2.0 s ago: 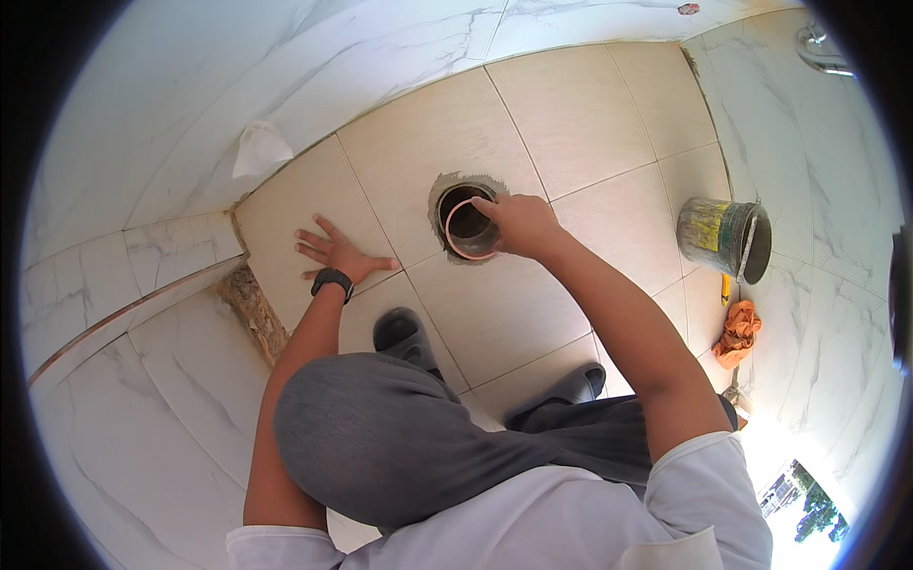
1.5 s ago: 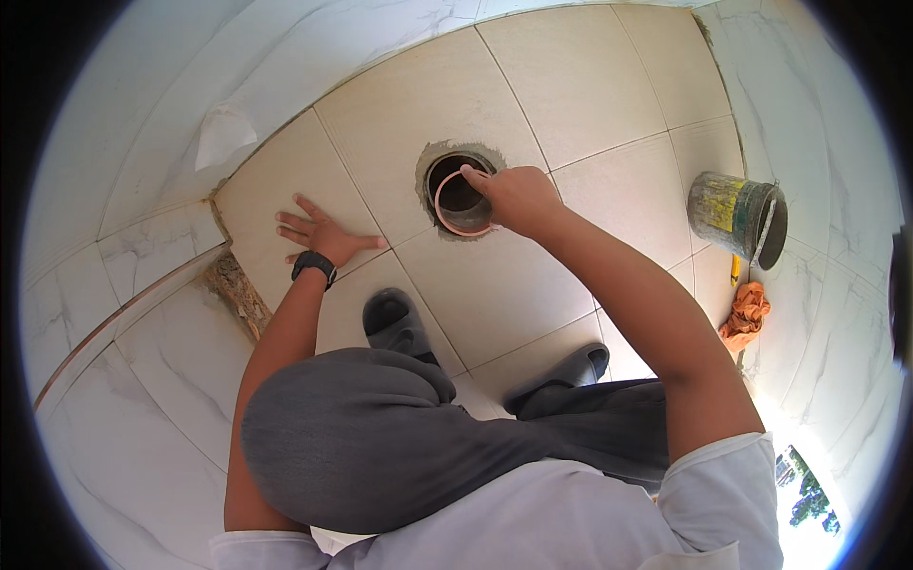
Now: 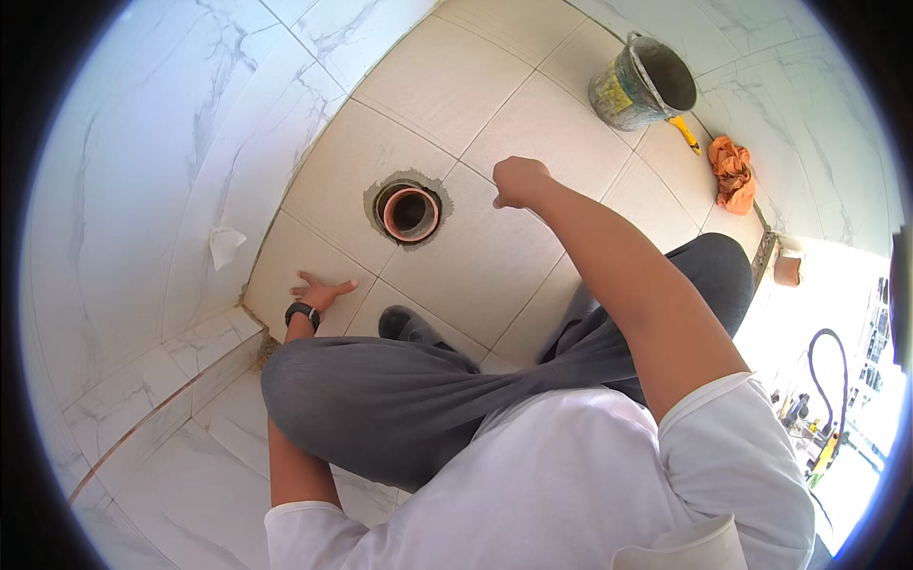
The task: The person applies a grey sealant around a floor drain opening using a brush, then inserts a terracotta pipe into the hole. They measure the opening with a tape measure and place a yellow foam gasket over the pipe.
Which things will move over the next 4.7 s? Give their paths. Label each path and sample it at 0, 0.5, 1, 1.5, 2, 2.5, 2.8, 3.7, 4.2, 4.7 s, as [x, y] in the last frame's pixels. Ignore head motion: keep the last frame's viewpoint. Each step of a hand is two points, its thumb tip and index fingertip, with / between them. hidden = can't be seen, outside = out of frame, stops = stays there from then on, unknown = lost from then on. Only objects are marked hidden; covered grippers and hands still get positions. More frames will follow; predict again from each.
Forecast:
left hand: [354, 279]/[298, 274] [328, 213]/[304, 185] [412, 232]/[371, 193] [418, 233]/[380, 197] [406, 223]/[379, 194] [383, 201]/[360, 190] [414, 171]/[392, 154] unknown
right hand: [500, 203]/[507, 188] [505, 171]/[504, 161] [508, 178]/[499, 175] [503, 184]/[505, 182] [720, 179]/[728, 189] [636, 376]/[637, 363] [721, 208]/[724, 205] unknown

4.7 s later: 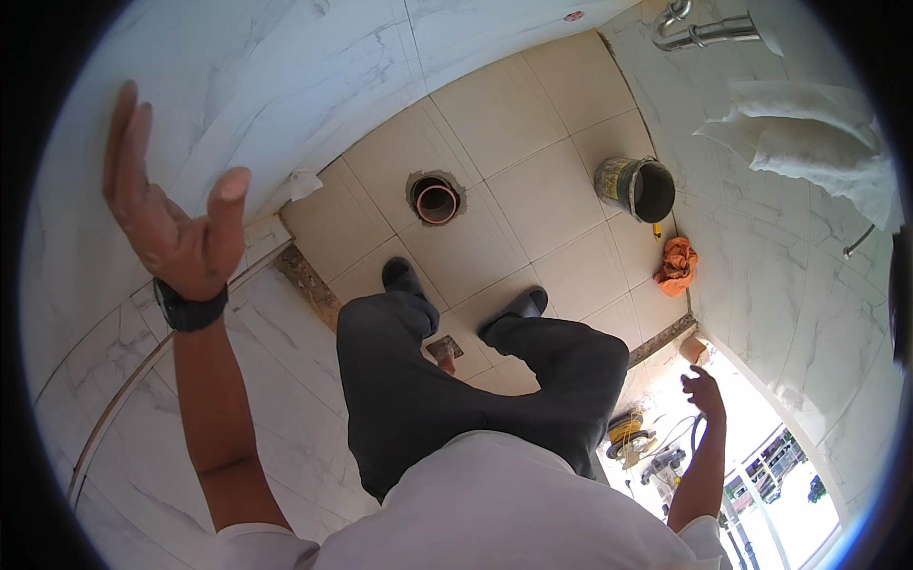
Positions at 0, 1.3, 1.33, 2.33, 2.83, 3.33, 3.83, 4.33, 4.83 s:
green tape measure: hidden outside outside outside outside outside [686, 400] [578, 431] [571, 450]
left hand: [221, 160]/[149, 122] [590, 270]/[574, 221] [619, 280]/[605, 234] [675, 250]/[664, 203] [803, 337]/[808, 301] [717, 349]/[717, 310] [680, 428]/[663, 381] [615, 460]/[575, 396] [591, 487]/[572, 424]
right hand: [695, 378]/[698, 373] [572, 462]/[569, 457] [572, 461]/[569, 457] [643, 566]/outside outside outside [671, 427]/[697, 383] [615, 477]/[615, 392] [569, 443]/[580, 392]

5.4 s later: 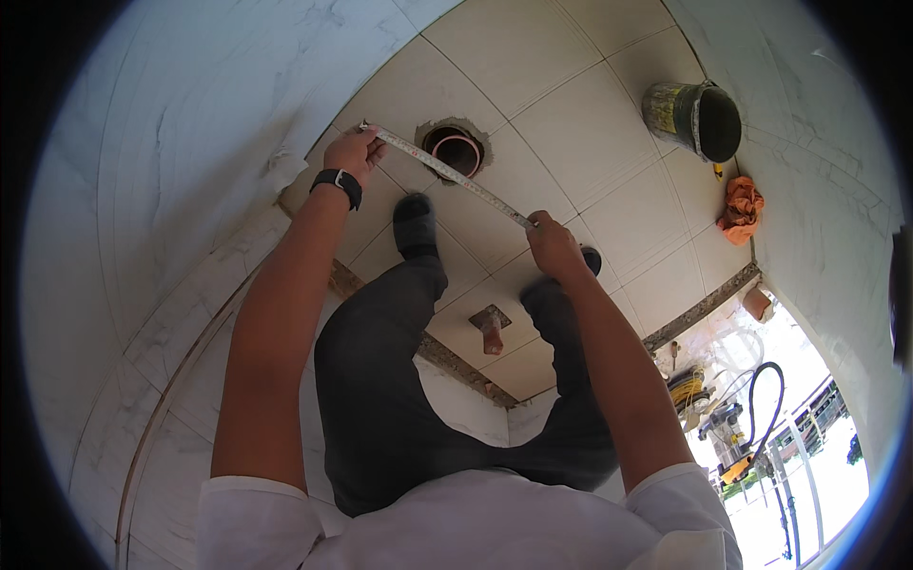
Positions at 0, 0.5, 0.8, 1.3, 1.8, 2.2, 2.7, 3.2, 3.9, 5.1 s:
left hand: [376, 129]/[375, 130] [385, 86]/[386, 87] [376, 78]/[380, 80] [378, 75]/[381, 77] [405, 106]/[391, 102] [461, 184]/[433, 136] [459, 181]/[436, 137] stops
right hand: [528, 229]/[533, 221] [530, 228]/[531, 230] [521, 216]/[523, 216] [520, 215]/[522, 215] [518, 217]/[521, 217] stops

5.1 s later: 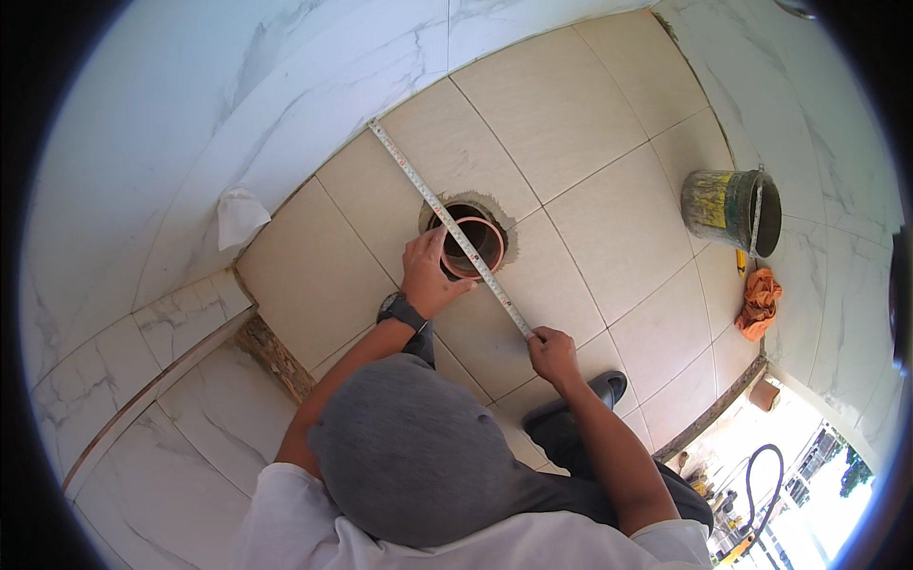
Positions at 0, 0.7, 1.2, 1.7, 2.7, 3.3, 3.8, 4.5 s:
green tape measure: [536, 342] [538, 341] [536, 340] [534, 340] [539, 269] [684, 301] [678, 338] [704, 302]
left hand: [468, 285]/[442, 226] [462, 279]/[439, 230] [462, 271]/[464, 254] [461, 271]/[464, 256] [492, 247]/[484, 244] unknown
right hand: [530, 334]/[530, 335] [531, 335]/[531, 335] [530, 333]/[531, 334] [528, 335]/[528, 335] [535, 270]/[529, 259] [683, 288]/[668, 280] [680, 330]/[666, 317] [702, 285]/[693, 289]

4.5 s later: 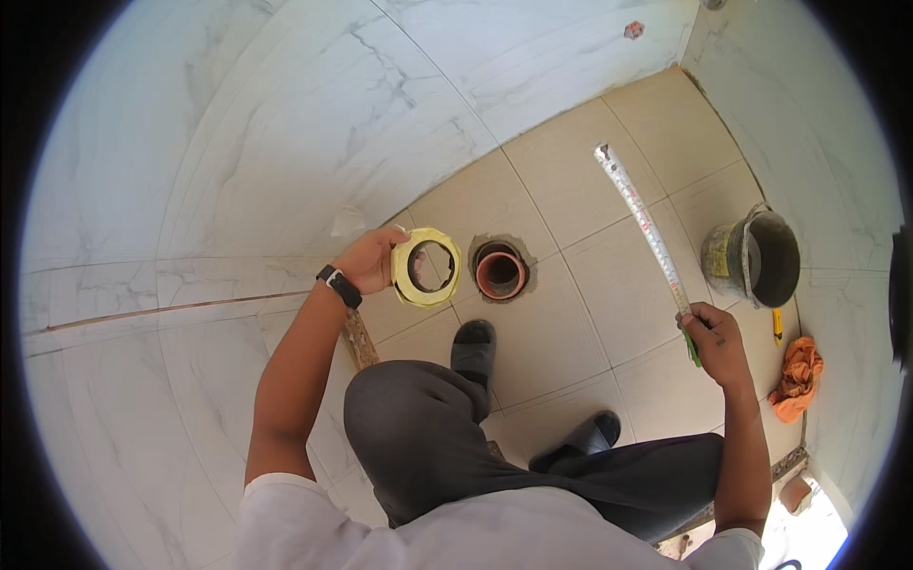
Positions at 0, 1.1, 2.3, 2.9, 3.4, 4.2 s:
green tape measure: [692, 339] [700, 378] [549, 346] [562, 375] stops
yellow foam gasket ring: [427, 266] [497, 274] [505, 276] stops
left hand: [403, 236]/[417, 238] [514, 306]/[515, 286] [493, 246]/[495, 254] [486, 222]/[488, 228] [498, 271]/[483, 242] [513, 313]/[488, 253]
right hand: [688, 320]/[682, 326] [691, 362]/[691, 371] [543, 337]/[548, 345] [554, 355]/[557, 363] stops

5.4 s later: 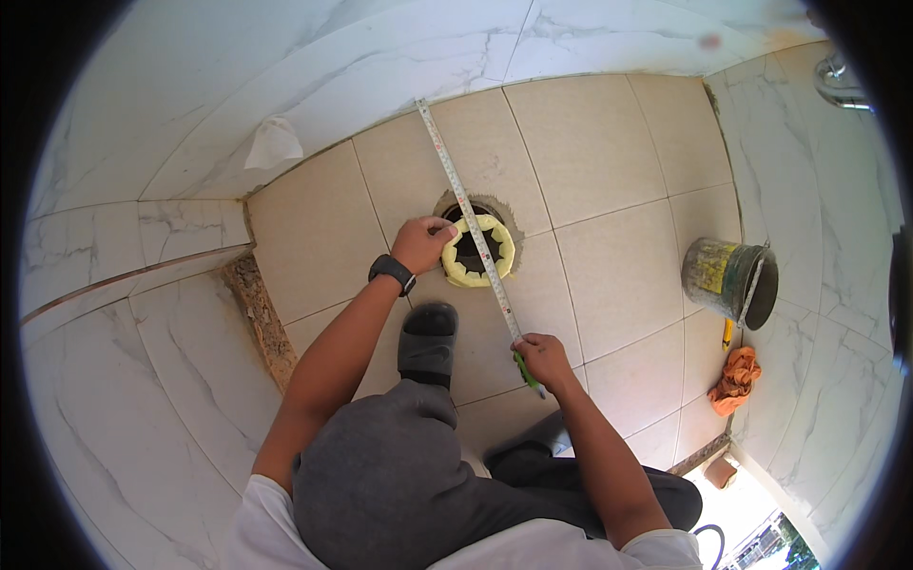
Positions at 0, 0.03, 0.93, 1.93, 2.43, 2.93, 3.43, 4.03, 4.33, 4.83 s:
green tape measure: [526, 366] [526, 366] [526, 362] [515, 362] [516, 361] [516, 362] [517, 360] [573, 339] [621, 314] [652, 289]
yellow foam gasket ring: [478, 249] [478, 249] [478, 243] [478, 243] [478, 243] [477, 244] [478, 243] [458, 223] [371, 204] [310, 227]
left hand: [455, 229]/[448, 228] [455, 228]/[448, 226] [454, 223]/[447, 217] [455, 228]/[449, 220] [456, 228]/[449, 220] [455, 229]/[450, 220] [455, 228]/[448, 219] [416, 208]/[429, 206] [331, 205]/[344, 199] [278, 236]/[282, 234]
right hand: [517, 343]/[515, 349] [518, 341]/[516, 348] [517, 339]/[514, 345] [509, 340]/[506, 345] [508, 339]/[505, 344] [508, 339]/[506, 344] [510, 338]/[507, 345] [568, 313]/[558, 320] [623, 279]/[624, 285] [640, 277]/[662, 269]

